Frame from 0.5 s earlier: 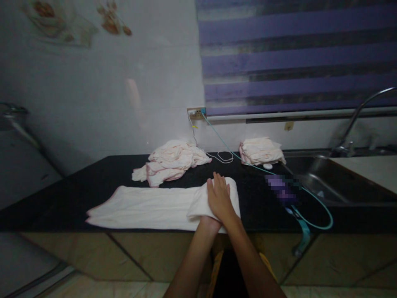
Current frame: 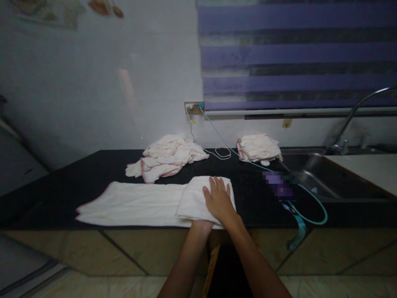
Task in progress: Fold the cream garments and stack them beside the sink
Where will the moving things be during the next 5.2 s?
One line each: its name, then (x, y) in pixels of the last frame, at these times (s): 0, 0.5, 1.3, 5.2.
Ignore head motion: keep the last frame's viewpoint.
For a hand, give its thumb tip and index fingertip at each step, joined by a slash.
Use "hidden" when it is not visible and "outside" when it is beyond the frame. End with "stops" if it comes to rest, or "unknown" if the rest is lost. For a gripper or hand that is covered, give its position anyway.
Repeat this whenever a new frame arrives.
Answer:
long cream garment with pink trim: (171, 204) (161, 204) (174, 200) (200, 204)
right hand: (205, 189)/(210, 179) (196, 194)/(206, 182) (207, 195)/(211, 182) (218, 198)/(218, 186)

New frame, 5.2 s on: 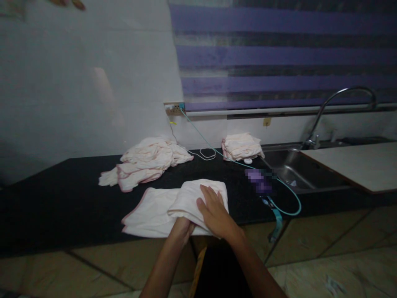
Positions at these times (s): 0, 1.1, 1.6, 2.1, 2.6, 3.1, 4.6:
long cream garment with pink trim: (180, 209) (199, 212) (200, 213) (204, 216) (202, 193) (204, 192) (213, 195)
left hand: (196, 199)/(196, 187) (149, 259)/(183, 227) (161, 239)/(193, 223) (193, 242)/(201, 230) (194, 196)/(195, 202) (209, 214)/(217, 194) (202, 184)/(207, 182)
right hand: (197, 201)/(200, 188) (196, 204)/(190, 191) (199, 207)/(193, 189) (226, 256)/(204, 219) (218, 207)/(215, 210) (217, 188)/(218, 191) (226, 187)/(225, 185)

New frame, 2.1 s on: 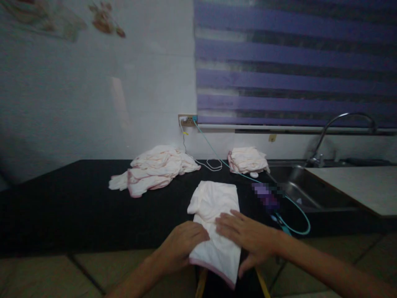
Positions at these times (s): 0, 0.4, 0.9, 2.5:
long cream garment with pink trim: (215, 225) (214, 202) (215, 202) (223, 205)
left hand: (204, 252)/(212, 240) (207, 204)/(206, 211) (221, 224)/(228, 204) (213, 193)/(217, 192)
right hand: (238, 270)/(216, 228) (229, 217)/(226, 220) (227, 198)/(227, 201) (235, 198)/(234, 196)

